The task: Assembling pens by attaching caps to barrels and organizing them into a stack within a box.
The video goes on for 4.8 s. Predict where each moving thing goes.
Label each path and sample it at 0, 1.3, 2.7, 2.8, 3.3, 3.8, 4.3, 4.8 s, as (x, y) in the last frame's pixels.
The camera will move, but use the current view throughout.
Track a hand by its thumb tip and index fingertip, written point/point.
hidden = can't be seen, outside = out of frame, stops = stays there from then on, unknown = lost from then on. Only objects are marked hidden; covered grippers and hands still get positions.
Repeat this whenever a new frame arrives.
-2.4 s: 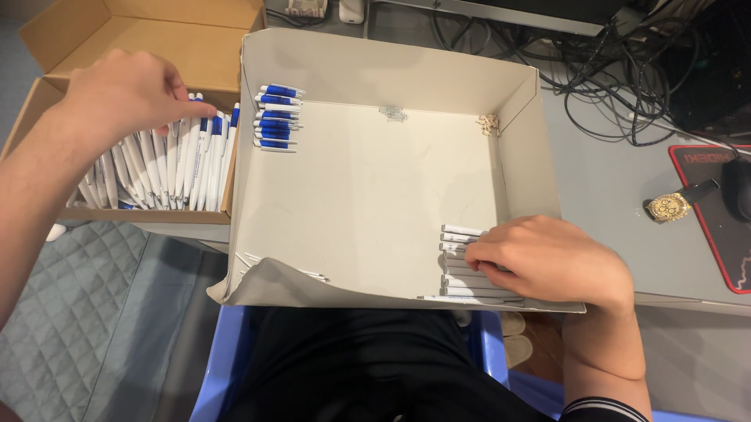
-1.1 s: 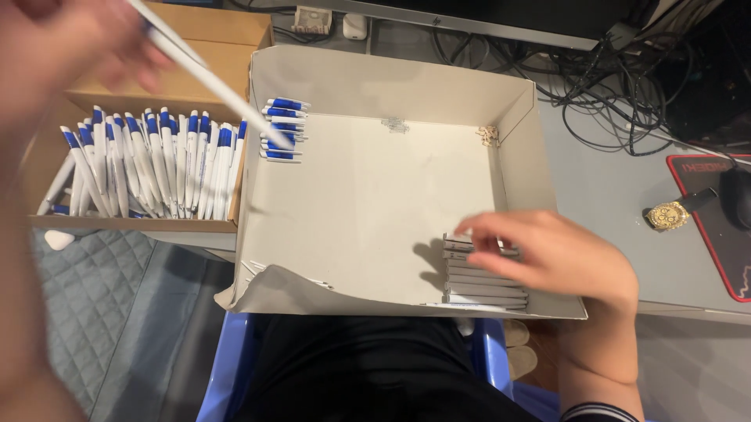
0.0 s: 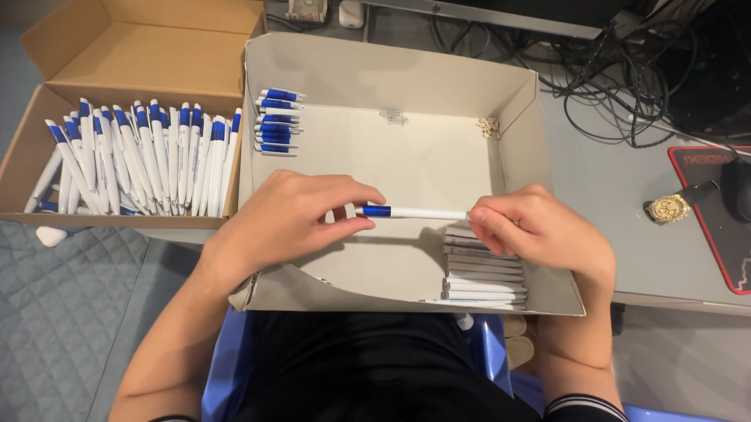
blue pen cap with white clip: (374, 211) (377, 204) (375, 194) (379, 198) (379, 201) stops
left hand: (372, 224)/(379, 202) (364, 214)/(377, 199) (370, 219)/(381, 192) (366, 217)/(377, 191) (367, 209)/(372, 206) (372, 212)/(378, 200) (366, 212)/(376, 195) (366, 206)/(382, 192)
right hand: (477, 212)/(495, 245) (476, 199)/(481, 233) (481, 205)/(459, 213) (480, 201)/(465, 222) (478, 204)/(461, 220) (480, 211)/(457, 211) (481, 205)/(464, 222) (478, 216)/(454, 209)

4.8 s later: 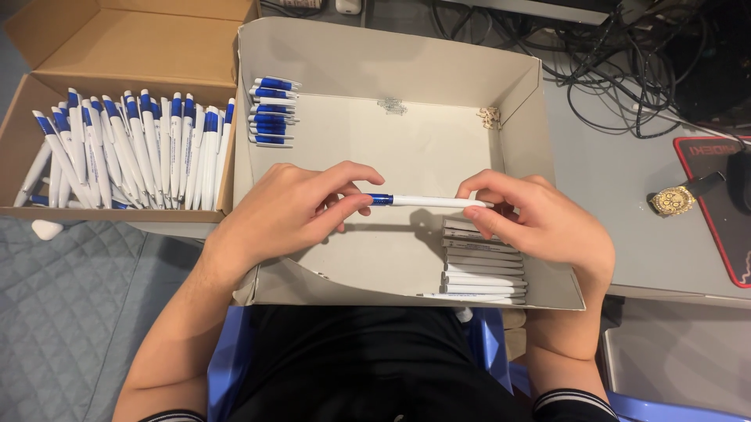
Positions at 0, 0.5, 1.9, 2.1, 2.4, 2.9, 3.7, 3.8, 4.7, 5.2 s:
white pen barrel: (434, 202) (436, 200) (436, 200) (435, 202) (435, 199) (435, 198) (433, 208) (433, 212) (432, 222) (431, 224)
blue pen cap with white clip: (378, 199) (377, 196) (375, 194) (375, 198) (376, 194) (377, 192) (355, 156) (355, 151) hidden hidden
left hand: (363, 201)/(379, 186) (370, 215)/(381, 185) (376, 219)/(384, 176) (370, 214)/(380, 182) (367, 203)/(379, 186) (362, 194)/(378, 188) (339, 163)/(351, 152) (342, 153)/(353, 148) (475, 85)/(488, 98) (474, 85)/(493, 92)
right hand: (478, 211)/(453, 204) (480, 205)/(457, 207) (481, 203)/(457, 210) (480, 196)/(461, 215) (480, 203)/(458, 210) (479, 208)/(455, 203) (469, 218)/(460, 214) (468, 219)/(460, 216) (466, 224)/(463, 225) (466, 226)/(462, 227)

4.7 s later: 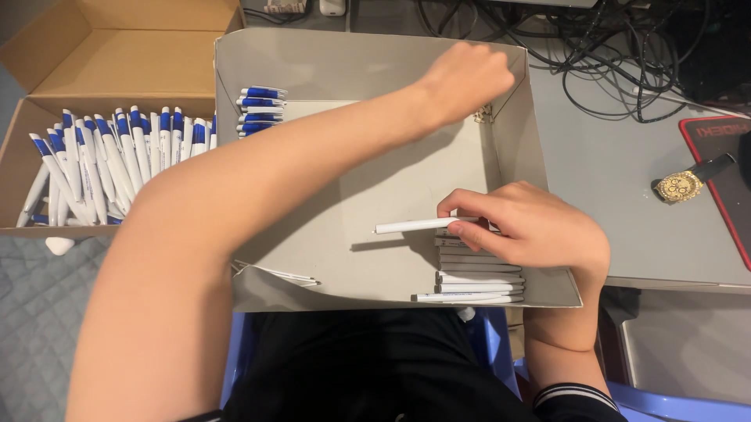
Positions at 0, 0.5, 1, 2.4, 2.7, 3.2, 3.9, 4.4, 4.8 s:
white pen barrel: (419, 224) (418, 226) (419, 229) (420, 207) (426, 207) (454, 220) (458, 220) (468, 220) (468, 219)
thin white ink refill: hidden hidden hidden hidden hidden hidden hidden (401, 213) (381, 217)
left hand: (463, 80)/(477, 93) (462, 81)/(481, 87) (278, 75)/(291, 84) (359, 226)/(372, 193) (365, 198)/(354, 212) (388, 225)/(405, 221) (384, 210)/(424, 209) (321, 205)/(348, 217) (296, 206)/(323, 219)
right hand: (453, 225)/(451, 225) (452, 227)/(450, 228) (452, 230)/(446, 228) (456, 216)/(446, 214) (457, 215)/(449, 215) (452, 230)/(444, 213) (454, 230)/(440, 223) (455, 224)/(428, 212) (454, 224)/(432, 215)

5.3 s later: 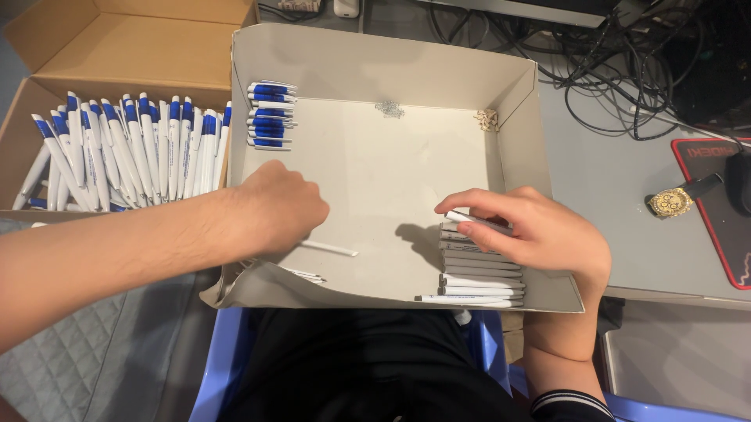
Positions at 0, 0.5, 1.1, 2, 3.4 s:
white pen barrel: (478, 222) (475, 223) (473, 225) (468, 228) (466, 232)
left hand: (279, 218)/(284, 230) (257, 233)/(262, 255) (410, 236)/(416, 226) (417, 230)/(431, 228) (417, 242)/(430, 231)
right hand: (465, 226)/(440, 213) (464, 228)/(437, 214) (467, 231)/(450, 221) (462, 231)/(442, 227) (455, 238)/(439, 233)

